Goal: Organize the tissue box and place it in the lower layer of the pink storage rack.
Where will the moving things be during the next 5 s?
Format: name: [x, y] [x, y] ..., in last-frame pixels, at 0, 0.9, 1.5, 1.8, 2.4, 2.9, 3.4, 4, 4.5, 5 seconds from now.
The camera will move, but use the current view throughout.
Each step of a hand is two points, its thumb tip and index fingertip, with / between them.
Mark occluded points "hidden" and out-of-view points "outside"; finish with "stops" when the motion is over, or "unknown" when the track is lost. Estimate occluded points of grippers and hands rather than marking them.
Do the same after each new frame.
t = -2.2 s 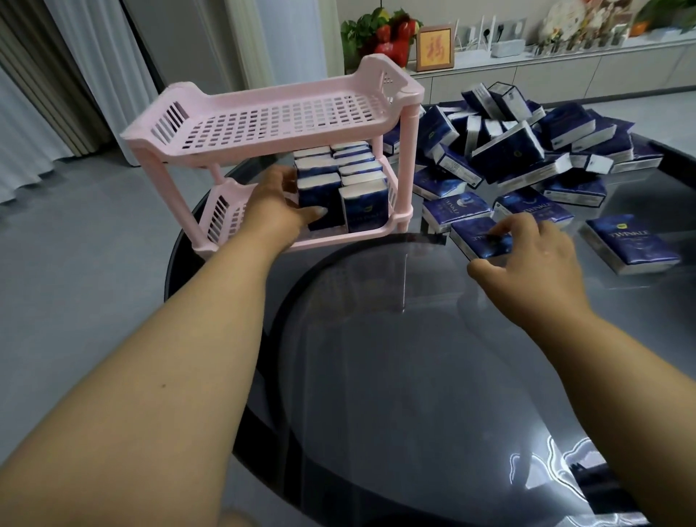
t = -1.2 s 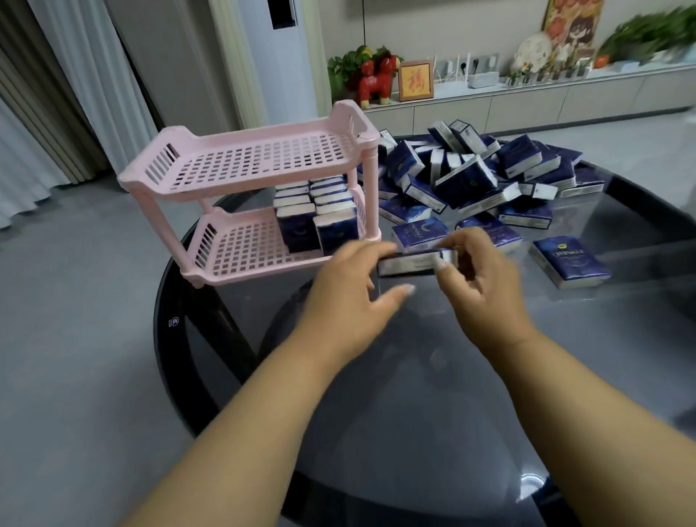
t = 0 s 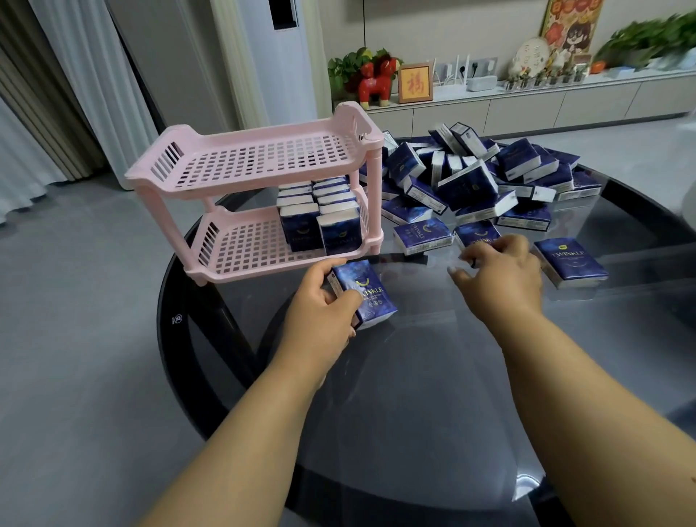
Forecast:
blue tissue pack: [362, 292] [372, 294] [266, 212] [282, 207] [300, 207] [299, 215] stops
blue tissue pack: [477, 234] [405, 268] [286, 239] [295, 232] [301, 235] [307, 238] [301, 239] stops
blue tissue pack: [423, 236] [423, 236] [423, 236] [423, 236] [423, 236] [423, 236] [424, 243] [449, 250] [457, 342] [457, 342]
blue tissue pack: [570, 262] [570, 262] [570, 262] [570, 262] [570, 262] [570, 262] [570, 262] [541, 268] [539, 340] [539, 340]
blue tissue pack: [467, 185] [467, 185] [467, 185] [467, 185] [467, 185] [467, 185] [467, 185] [467, 185] [478, 182] [499, 225]
blue tissue pack: [486, 208] [486, 208] [486, 208] [486, 208] [486, 208] [486, 208] [486, 208] [486, 208] [486, 208] [512, 277]
blue tissue pack: [406, 212] [406, 212] [406, 212] [406, 212] [406, 212] [406, 212] [406, 212] [406, 212] [420, 221] [436, 231]
blue tissue pack: [425, 196] [425, 196] [425, 196] [425, 196] [425, 196] [425, 196] [425, 196] [425, 196] [412, 236] [398, 279]
left hand: [353, 291]/[355, 261] [354, 274]/[359, 267] [291, 245]/[268, 209] [295, 241]/[279, 202] [295, 234]/[287, 196] [301, 234]/[283, 196] [433, 260]/[419, 227] [520, 251]/[493, 228] [470, 174]/[445, 177] [485, 219]/[466, 222]
right hand: [452, 262]/[466, 253] [418, 276]/[421, 246] [401, 293]/[397, 289] [401, 291]/[399, 291] [398, 290]/[396, 292] [400, 290]/[398, 294] [444, 240]/[446, 256] [548, 215]/[547, 226] [495, 170]/[493, 179] [497, 222]/[502, 243]

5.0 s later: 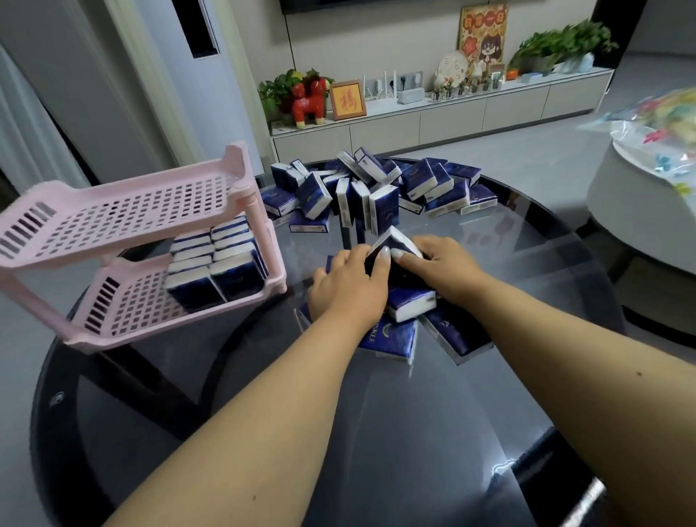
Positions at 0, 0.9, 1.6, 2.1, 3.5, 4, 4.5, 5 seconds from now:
blue tissue pack: [394, 252] [369, 319] [218, 404] [228, 402] [199, 394] [84, 282] [138, 247] [151, 240]
blue tissue pack: [333, 265] [326, 331] stops
blue tissue pack: [307, 316] [272, 358] [258, 342] [226, 355] [205, 365] [88, 264] [140, 235] [158, 228]
blue tissue pack: hidden hidden [399, 407] [359, 372] [209, 443] [95, 318] [149, 273] [156, 266]
left hand: [379, 248]/[370, 249] [266, 381]/[264, 364] [243, 388]/[280, 358] [264, 414]/[229, 374] [256, 437]/[219, 364] [146, 307]/[95, 274] [165, 271]/[132, 251] [175, 266]/[145, 232]
right hand: [389, 250]/[400, 269] [388, 296]/[376, 318] [258, 445]/[250, 398] [351, 378]/[385, 340] [232, 364]/[223, 358] [181, 316]/[204, 321] [179, 346]/[213, 306] [172, 349]/[211, 310]

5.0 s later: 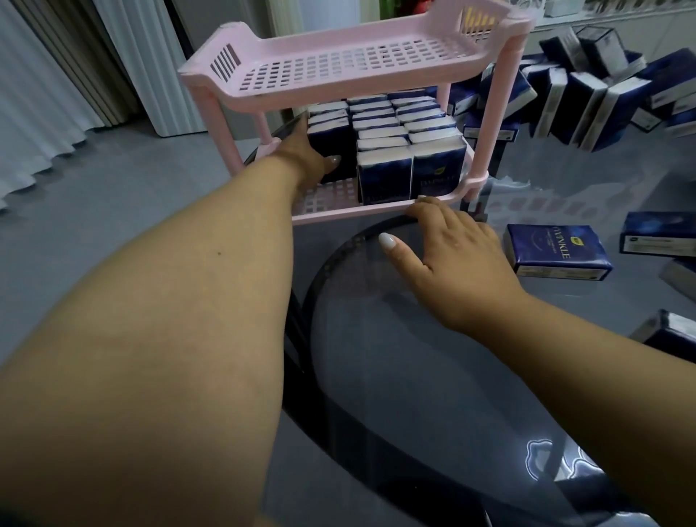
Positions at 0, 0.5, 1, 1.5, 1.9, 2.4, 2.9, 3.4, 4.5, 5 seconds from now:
blue tissue pack: [669, 334] [669, 334] [669, 334] [669, 334] [669, 334] [669, 334] [649, 339] [640, 334] [538, 324] [439, 278]
blue tissue pack: [557, 251] [557, 251] [557, 251] [557, 251] [557, 251] [542, 302] [497, 328] [503, 317] [538, 286] [431, 239]
left hand: [339, 154]/[308, 112] [342, 162]/[318, 120] [346, 160]/[329, 135] [318, 156]/[293, 131] [363, 213]/[357, 187] [509, 290]/[510, 306] [517, 315]/[519, 291] [522, 290]/[520, 286] [580, 357]/[519, 280] [462, 305]/[424, 244]
right hand: [383, 231]/[404, 201] [381, 234]/[403, 202] [381, 231]/[404, 204] [386, 231]/[406, 212] [439, 218]/[460, 185] [563, 337]/[515, 246] outside outside [611, 358]/[548, 287] [639, 357]/[545, 273]

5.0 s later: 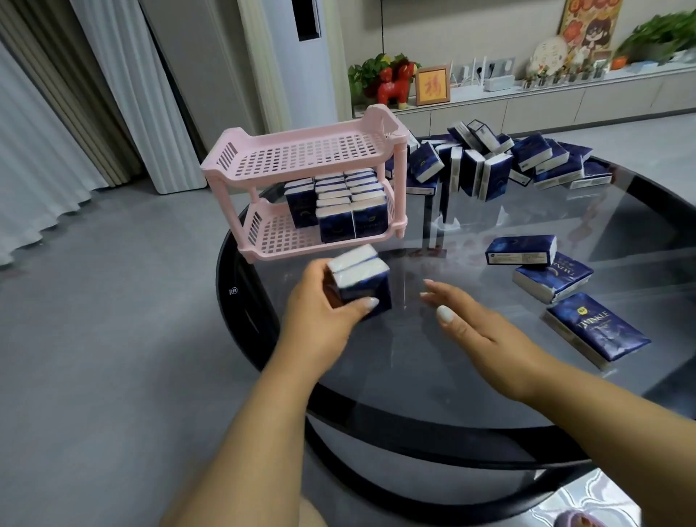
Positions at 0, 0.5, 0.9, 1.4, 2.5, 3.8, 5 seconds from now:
blue tissue pack: [365, 287] [295, 222] [300, 216] [303, 216] [303, 207] stops
blue tissue pack: [521, 250] [521, 250] [521, 250] [521, 250] [521, 250] [411, 279] [318, 229]
blue tissue pack: [552, 277] [552, 277] [552, 277] [552, 277] [552, 277] [520, 277] [334, 251]
blue tissue pack: [352, 261] [279, 201] [289, 195] [299, 195] stops
left hand: [375, 301]/[349, 264] [300, 233]/[270, 208] [295, 224]/[274, 205] [292, 224]/[280, 206] [333, 248]/[309, 227] [415, 278]/[409, 265] [333, 257]/[311, 232]
right hand: [440, 310]/[420, 278] [406, 282]/[414, 296] [404, 284]/[413, 298] [399, 286]/[408, 297] [433, 263]/[443, 247] [511, 275]/[516, 255] [398, 259]/[388, 262]

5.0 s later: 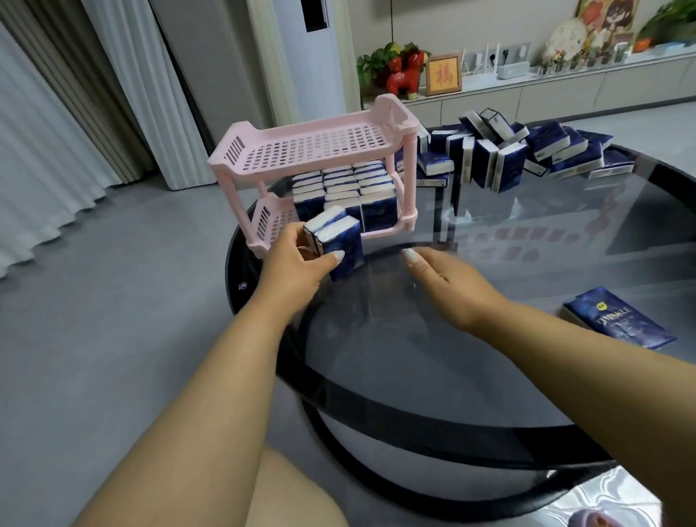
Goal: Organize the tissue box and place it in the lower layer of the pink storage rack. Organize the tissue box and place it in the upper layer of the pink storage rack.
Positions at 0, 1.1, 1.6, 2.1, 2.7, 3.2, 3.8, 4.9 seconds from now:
blue tissue pack: [618, 319] [618, 319] [618, 319] [543, 278] [501, 255] [482, 301] stops
blue tissue pack: [325, 223] [308, 202] [310, 202] hidden hidden hidden hidden hidden
blue tissue pack: [341, 246] [309, 220] stops
blue tissue pack: [508, 166] [508, 166] [508, 166] [508, 166] [508, 166] [508, 166] [508, 166] [574, 272]
left hand: [341, 252]/[318, 226] [308, 228]/[291, 184] [313, 226]/[292, 183] [387, 232]/[383, 202] [524, 180]/[495, 166] [481, 99]/[454, 104] [486, 129]/[482, 139] [473, 222]/[465, 222]
right hand: [406, 253]/[397, 256] [387, 277]/[395, 273] [387, 274]/[400, 281] [483, 278]/[512, 239] [525, 218]/[550, 198] [566, 83]/[575, 96] [519, 132]/[517, 138] [579, 187]/[569, 190]

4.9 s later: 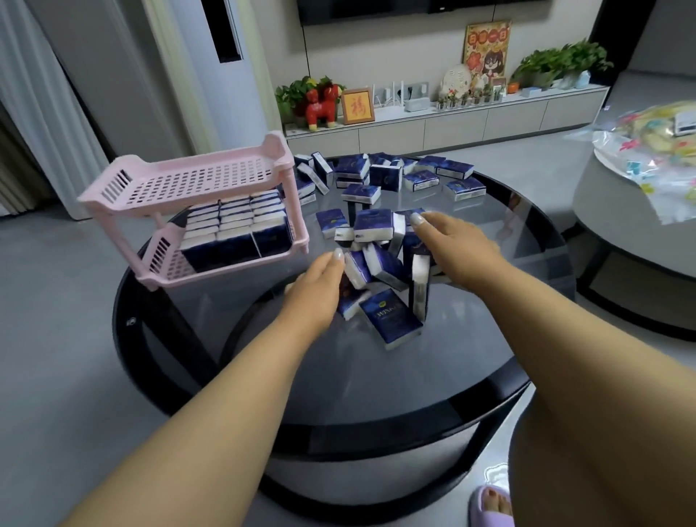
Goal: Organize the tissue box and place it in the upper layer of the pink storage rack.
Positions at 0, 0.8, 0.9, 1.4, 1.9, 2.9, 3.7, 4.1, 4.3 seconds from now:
blue tissue pack: [350, 299] [329, 321] [337, 330] [308, 327] [267, 314] [258, 321] [271, 286] [261, 288] [237, 290]
blue tissue pack: [385, 266] [391, 294] [394, 289] [330, 311] [303, 307] [282, 310] [285, 295] [275, 298] [252, 300]
blue tissue pack: hidden [362, 281] [362, 281] [362, 281] [358, 278] [299, 303] [288, 322] [273, 325] [247, 328]
blue tissue pack: [357, 268] [327, 279] stops
blue tissue pack: [419, 283] [469, 280] stops
blue tissue pack: [373, 225] [362, 238] stops
blue tissue pack: [397, 231] [384, 238] stops
left hand: [337, 246]/[341, 245] [327, 319]/[306, 318] [325, 320]/[301, 302] [297, 301]/[316, 306] [289, 302]/[273, 283] [269, 312]/[263, 294] [302, 337]/[277, 285] [297, 341]/[271, 290] [272, 345]/[250, 294]
right hand: [413, 213]/[417, 215] [354, 321]/[404, 288] [356, 333]/[400, 301] [317, 316]/[336, 302] [341, 290]/[372, 271] [311, 344]/[311, 294] [282, 352]/[284, 285] [273, 320]/[270, 291] [251, 316]/[246, 290]

